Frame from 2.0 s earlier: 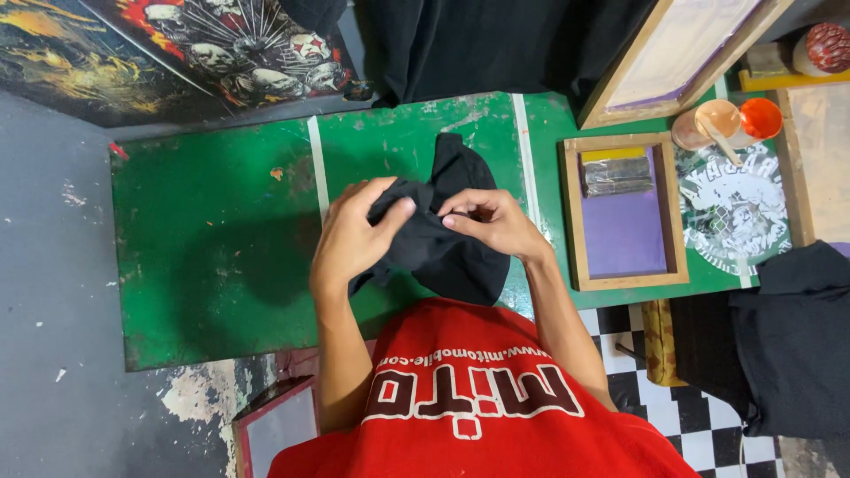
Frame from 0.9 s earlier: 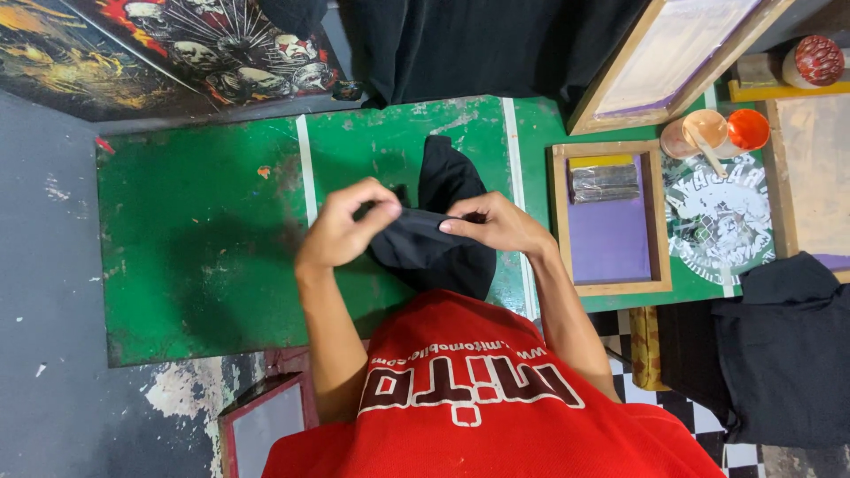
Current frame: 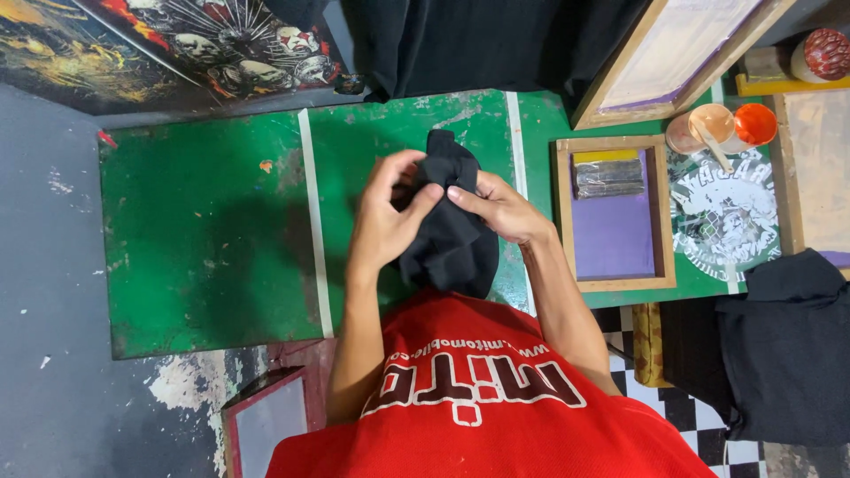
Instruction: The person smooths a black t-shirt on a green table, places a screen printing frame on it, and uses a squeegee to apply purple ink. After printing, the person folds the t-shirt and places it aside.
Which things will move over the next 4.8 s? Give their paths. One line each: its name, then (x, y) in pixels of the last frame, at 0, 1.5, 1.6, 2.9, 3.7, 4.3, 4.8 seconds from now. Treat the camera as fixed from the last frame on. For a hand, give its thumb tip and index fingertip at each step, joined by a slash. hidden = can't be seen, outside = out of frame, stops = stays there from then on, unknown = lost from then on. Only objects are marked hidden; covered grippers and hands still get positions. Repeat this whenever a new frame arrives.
black t-shirt: (448, 223) (443, 213) (442, 212) (448, 181) (446, 188) (449, 209) (445, 198)
left hand: (441, 187)/(423, 153) (407, 195)/(413, 173) (409, 202)/(414, 182) (418, 221)/(407, 192) (381, 241)/(388, 215) (377, 223)/(387, 239) (404, 226)/(414, 222)
right hand: (447, 191)/(432, 180) (441, 252)/(446, 269) (434, 231)/(431, 247) (423, 211)/(452, 203) (504, 222)/(496, 204) (523, 223)/(522, 223) (408, 232)/(431, 207)

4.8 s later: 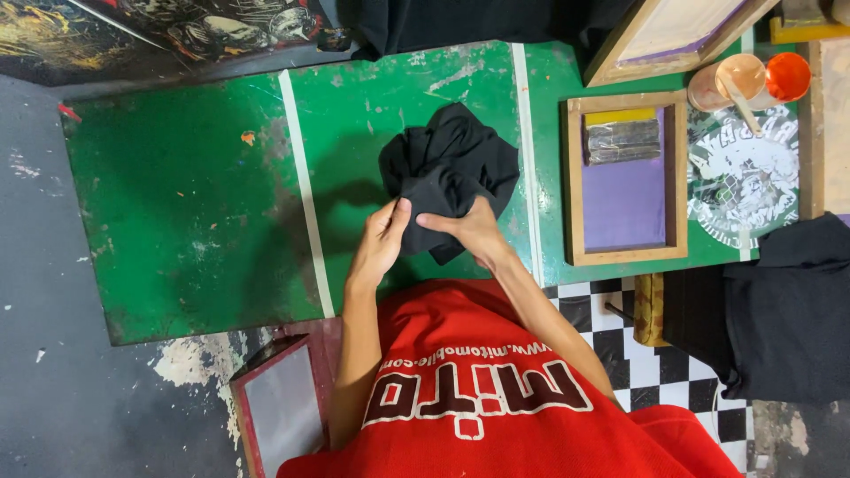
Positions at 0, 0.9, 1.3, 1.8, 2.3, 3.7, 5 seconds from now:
black t-shirt: (449, 175) (456, 176) (458, 177) (460, 172) (463, 183) stops
left hand: (405, 206)/(414, 201) (429, 211)/(429, 174) (439, 200)/(447, 204) (461, 215)/(454, 197) (416, 202)/(421, 198) (447, 270)/(461, 273) (460, 231)/(461, 214)
right hand: (409, 216)/(433, 185) (475, 199)/(487, 217) (474, 198)/(485, 219) (465, 213)/(463, 197) (526, 160)/(518, 152) (499, 218)/(499, 206) (485, 231)/(528, 162)

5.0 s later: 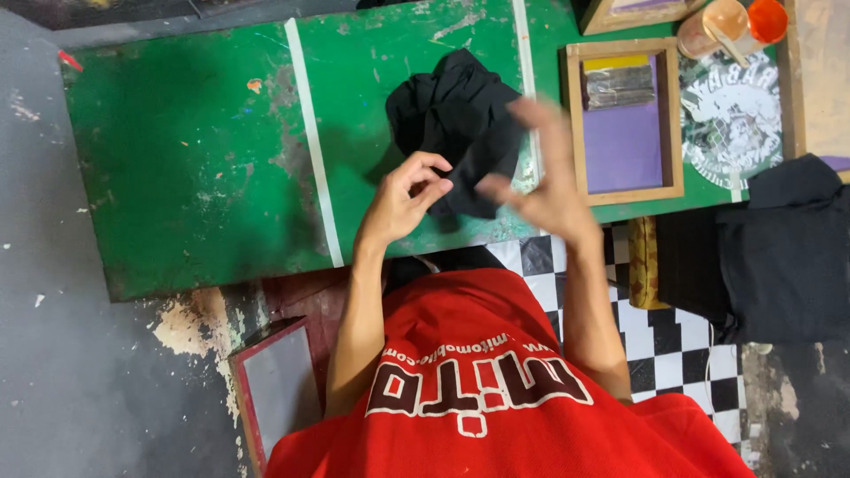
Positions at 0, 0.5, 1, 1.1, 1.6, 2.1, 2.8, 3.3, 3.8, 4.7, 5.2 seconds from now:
black t-shirt: (456, 133) (447, 146) (436, 151) (440, 147) (450, 144) (465, 148) (468, 148) (487, 157) (471, 170) (456, 172) (458, 180)
left hand: (449, 183)/(450, 167) (427, 187)/(431, 189) (455, 166)/(464, 155) (461, 177)/(472, 150) (464, 165)/(445, 154) (436, 152)/(438, 148) (461, 155)/(459, 159) (456, 151)/(465, 158) (430, 163)/(434, 167) (448, 129)/(451, 140) (467, 145)/(469, 131)
right hand: (475, 177)/(518, 100) (492, 155)/(493, 157) (448, 180)/(440, 154) (463, 166)/(452, 146) (485, 163)/(477, 136) (521, 96)/(520, 99) (457, 170)/(454, 147) (475, 171)/(467, 114) (484, 136)/(483, 138) (484, 107)/(476, 117) (461, 127)/(450, 88)

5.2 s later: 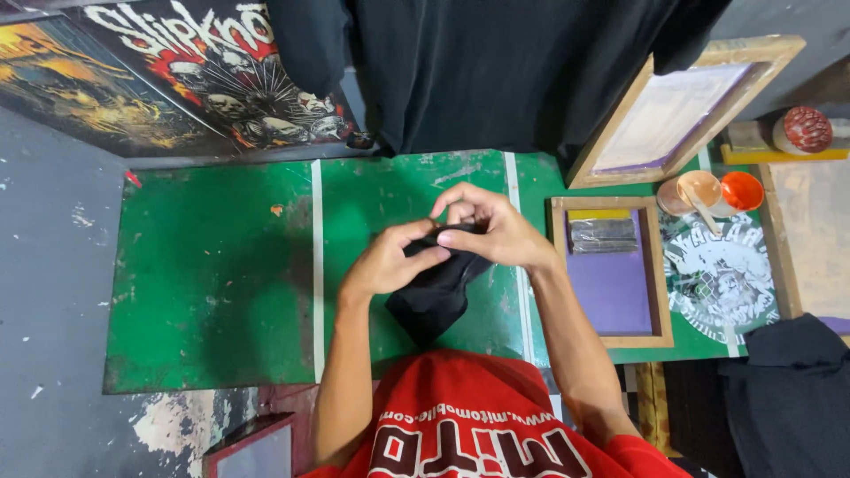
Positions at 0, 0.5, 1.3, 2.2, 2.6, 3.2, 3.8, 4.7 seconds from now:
black t-shirt: (436, 281) (461, 254) (460, 235) (443, 253) (440, 228) (474, 236) (463, 237) (455, 243)
left hand: (445, 254)/(447, 243) (405, 235)/(404, 244) (436, 235)/(433, 223) (419, 214)/(426, 224) (369, 219)/(375, 196) (431, 236)/(428, 213) (389, 253)/(364, 227) (398, 260)/(400, 256)
right hand: (437, 239)/(430, 210) (534, 199)/(530, 199) (486, 226)/(500, 153) (492, 240)/(450, 301) (539, 201)/(492, 179) (437, 257)/(450, 253) (486, 272)/(500, 270) (523, 205)/(500, 240)

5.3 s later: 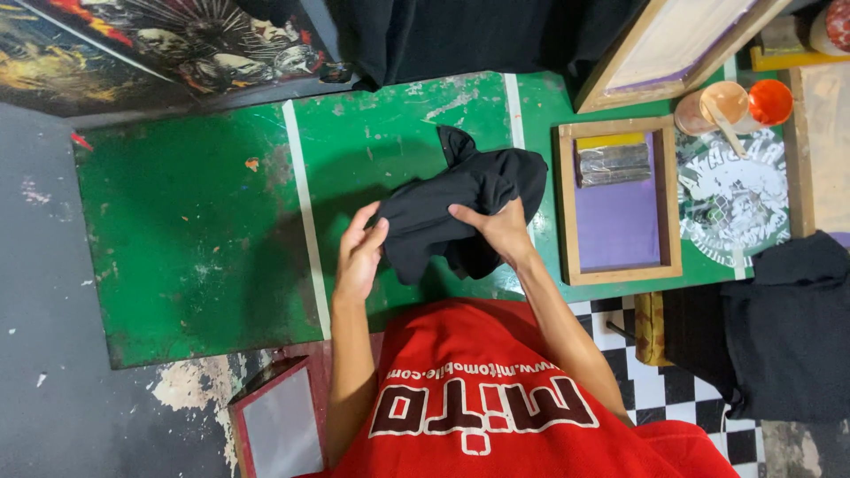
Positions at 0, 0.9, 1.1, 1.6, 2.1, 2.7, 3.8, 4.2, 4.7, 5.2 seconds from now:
black t-shirt: (458, 206) (486, 195) (481, 196) (479, 199) (480, 200) (495, 185) (426, 241) (465, 254) (476, 250) (465, 253)
left hand: (385, 221)/(383, 201) (442, 228)/(443, 223) (426, 228)/(430, 221) (438, 227)/(440, 214) (418, 209)/(428, 199) (487, 276)/(481, 273) (353, 203)/(298, 171) (508, 260)/(502, 211) (530, 203)/(535, 188) (536, 237)/(533, 203)
right hand: (445, 211)/(472, 181) (452, 225)/(461, 230) (468, 228)/(464, 225) (458, 208)/(460, 195) (513, 186)/(518, 177) (495, 235)/(507, 219) (502, 216)/(496, 212) (540, 191)/(511, 219) (554, 208)/(547, 194) (527, 222)/(528, 221)

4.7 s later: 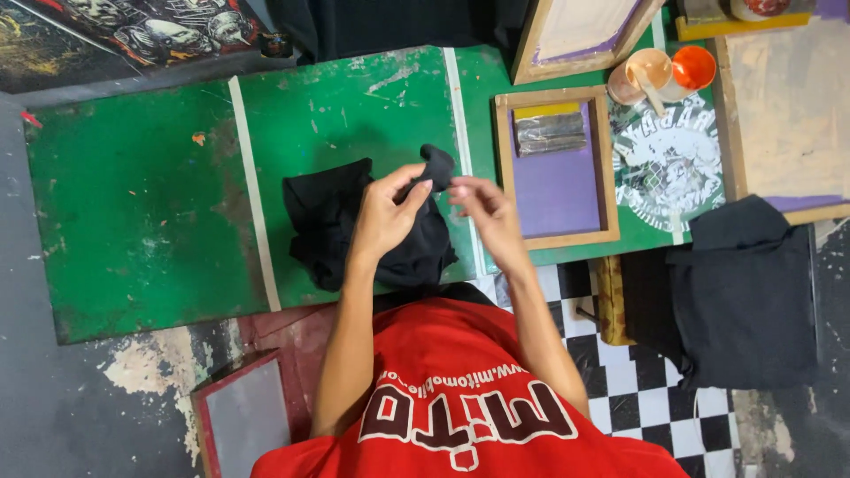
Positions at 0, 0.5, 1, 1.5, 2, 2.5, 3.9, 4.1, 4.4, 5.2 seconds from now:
black t-shirt: (379, 232) (368, 236) (316, 258) (270, 272) (248, 276) (239, 275) (313, 307) (339, 307) (351, 311) (326, 308)
left hand: (431, 185)/(436, 170) (436, 218)/(434, 185) (376, 228)/(373, 212) (248, 233)/(252, 189) (228, 275)/(230, 248) (207, 285)/(219, 262) (375, 283)/(346, 296) (352, 279)/(336, 292) (328, 288)/(316, 301) (343, 289)/(338, 301)
right hand: (457, 190)/(452, 177) (434, 205)/(433, 204) (421, 217)/(420, 219) (347, 265)/(348, 278) (283, 306)/(289, 321) (273, 318)/(299, 328) (367, 310)/(351, 258) (381, 276)/(387, 276) (409, 263)/(406, 247) (329, 319)/(314, 284)

